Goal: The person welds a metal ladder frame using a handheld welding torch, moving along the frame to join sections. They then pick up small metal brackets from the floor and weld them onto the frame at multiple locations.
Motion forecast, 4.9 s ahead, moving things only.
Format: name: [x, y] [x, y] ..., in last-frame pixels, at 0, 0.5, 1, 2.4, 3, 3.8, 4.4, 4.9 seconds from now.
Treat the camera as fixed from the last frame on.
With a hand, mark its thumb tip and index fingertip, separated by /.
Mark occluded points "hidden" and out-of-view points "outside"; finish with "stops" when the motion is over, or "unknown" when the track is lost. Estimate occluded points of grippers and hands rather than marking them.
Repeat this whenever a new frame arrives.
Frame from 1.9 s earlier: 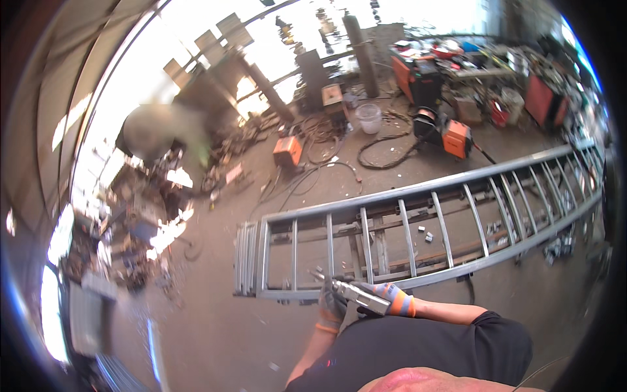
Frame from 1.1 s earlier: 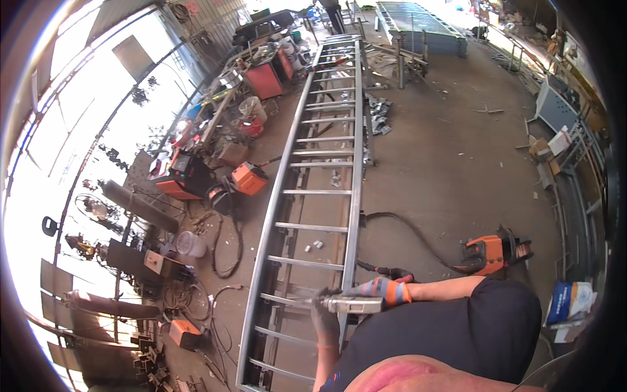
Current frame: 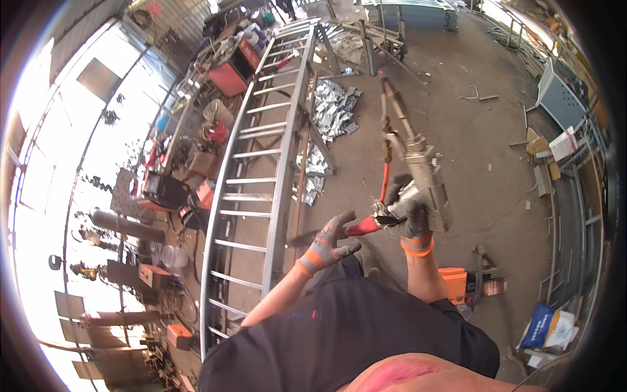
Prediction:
silver JASIC welding torch: [423, 176] [423, 111] [379, 41] [245, 66] [284, 52] [290, 39] stops
left hand: [359, 248]/[352, 215] [394, 176]/[390, 170] [371, 98]/[366, 96] [260, 51]/[256, 59] [284, 32]/[283, 36] [293, 37]/[296, 39] stops
right hand: [405, 204]/[401, 182] [406, 109]/[403, 106] [361, 37]/[360, 41] [291, 67]/[292, 71] [296, 65]/[295, 67] [333, 59]/[335, 63] [374, 57]/[377, 61] [374, 57]/[376, 60]

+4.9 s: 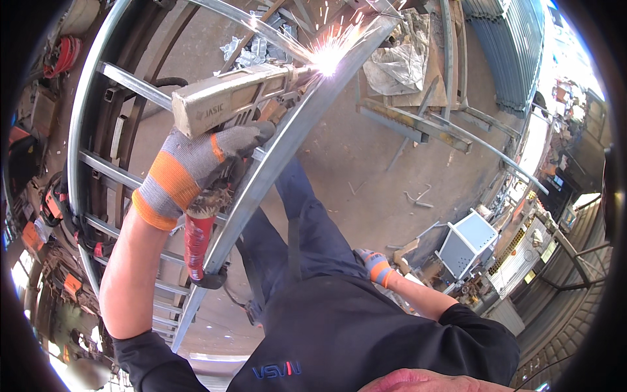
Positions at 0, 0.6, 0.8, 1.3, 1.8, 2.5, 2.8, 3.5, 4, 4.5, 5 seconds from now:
silver JASIC welding torch: [233, 96] [227, 100] [225, 102] [216, 110] [183, 219] [185, 219] [190, 219] [184, 222] [181, 225] [178, 230] [175, 290]
left hand: [257, 134]/[261, 118] [247, 140]/[253, 128] [246, 142]/[251, 126] [233, 151]/[237, 137] [196, 257]/[192, 219] [200, 260]/[196, 223] [206, 258]/[201, 216] [199, 260]/[198, 218] [196, 263]/[192, 221] [193, 268]/[188, 221] [194, 316]/[185, 288]

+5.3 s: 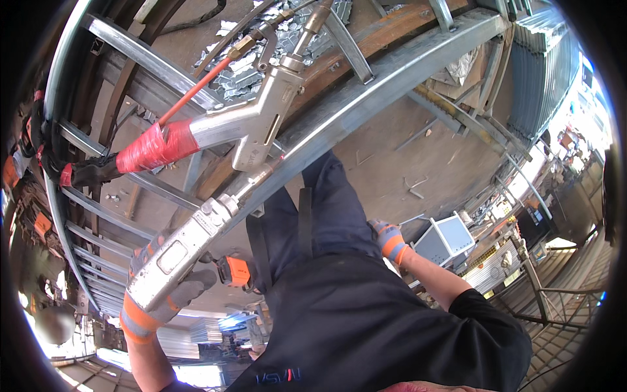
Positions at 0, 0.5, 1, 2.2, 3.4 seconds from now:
silver JASIC welding torch: [182, 247] [177, 285] [182, 268] [167, 196] [165, 190]
welding torch with red-taped handle: [233, 123] [227, 125] [224, 56] [215, 49] [215, 49]
left hand: [200, 288]/[190, 246] [199, 310]/[187, 274] [197, 290]/[195, 263] [178, 239]/[188, 196] [178, 238]/[179, 190]
right hand: [365, 237]/[367, 225] [315, 115]/[277, 115] [306, 18]/[271, 1] [430, 4]/outside unknown

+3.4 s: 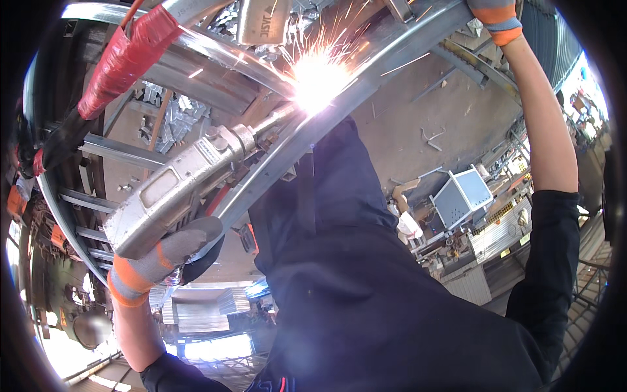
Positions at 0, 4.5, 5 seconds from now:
silver JASIC welding torch: [176, 186] [169, 259] [170, 260]
left hand: [202, 241]/[192, 183] [190, 287]/[182, 254] [188, 288]/[183, 260]

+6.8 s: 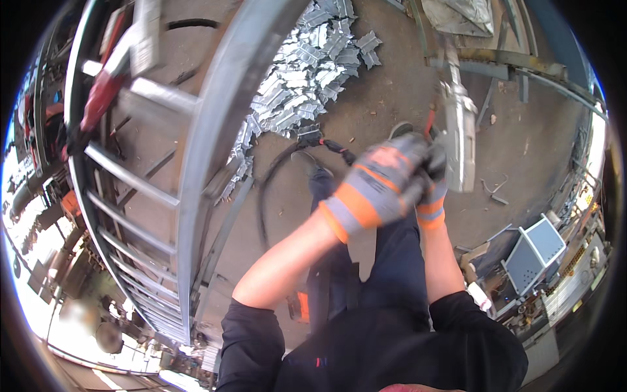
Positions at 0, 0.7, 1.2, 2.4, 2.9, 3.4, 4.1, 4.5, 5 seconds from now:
silver JASIC welding torch: [458, 132] [395, 107] [375, 103] [371, 98] [370, 98] [367, 103] [363, 106] [360, 105] [374, 114]
bunch of small metal brackets: hidden [296, 49] [329, 43] [282, 82] [301, 111] [263, 94] [262, 91] [279, 82] [324, 146]
left hand: [418, 186]/[420, 154] [301, 48]/[284, 60] [333, 50]/[318, 45] [284, 95]/[281, 74] [301, 121]/[291, 107] [263, 106]/[255, 90] [266, 99]/[247, 78] [287, 98]/[262, 86] [344, 168]/[308, 142]
right hand: [406, 165]/[415, 141] [396, 129]/[396, 117] [384, 126]/[387, 110] [380, 115]/[381, 104] [377, 115]/[380, 103] [372, 122]/[376, 107] [370, 123]/[372, 110] [371, 124]/[372, 110] [378, 136]/[382, 123]

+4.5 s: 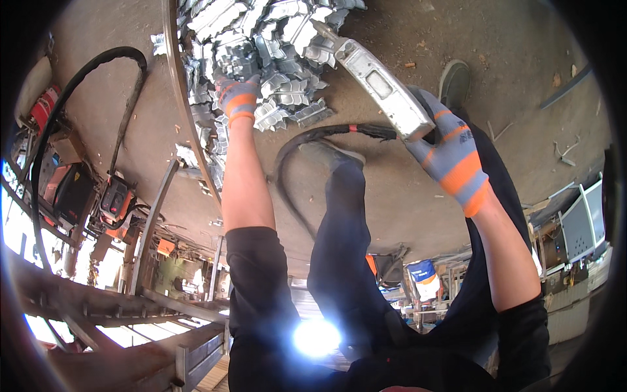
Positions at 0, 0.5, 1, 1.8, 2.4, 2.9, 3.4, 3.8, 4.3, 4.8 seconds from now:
silver JASIC welding torch: [382, 86] [416, 114] [500, 167] [382, 226] [421, 101] [431, 100] [404, 102] [400, 102] [399, 101] [399, 110]
bunch of small metal brackets: [236, 59] [291, 295] [144, 365] [135, 293] hidden hidden hidden hidden hidden hidden
bunch of small metal brackets: hidden hidden hidden hidden hidden [252, 111] [270, 116] [271, 118] [266, 117] [234, 86]
left hand: [257, 78]/[214, 77] [332, 326]/[262, 286] [146, 374]/[138, 355] [137, 305]/[133, 305] [307, 158]/[274, 139] [269, 121]/[235, 108] [286, 132]/[251, 109] [284, 129]/[257, 108] [265, 130]/[251, 114] [242, 101]/[217, 69]
right hand: [410, 134]/[410, 94] [424, 168]/[433, 130] [458, 243]/[468, 221] [386, 263]/[388, 232] [429, 143]/[437, 113] [435, 150]/[436, 113] [415, 143]/[418, 106] [418, 142]/[415, 103] [410, 145]/[414, 102] [421, 156]/[421, 110]

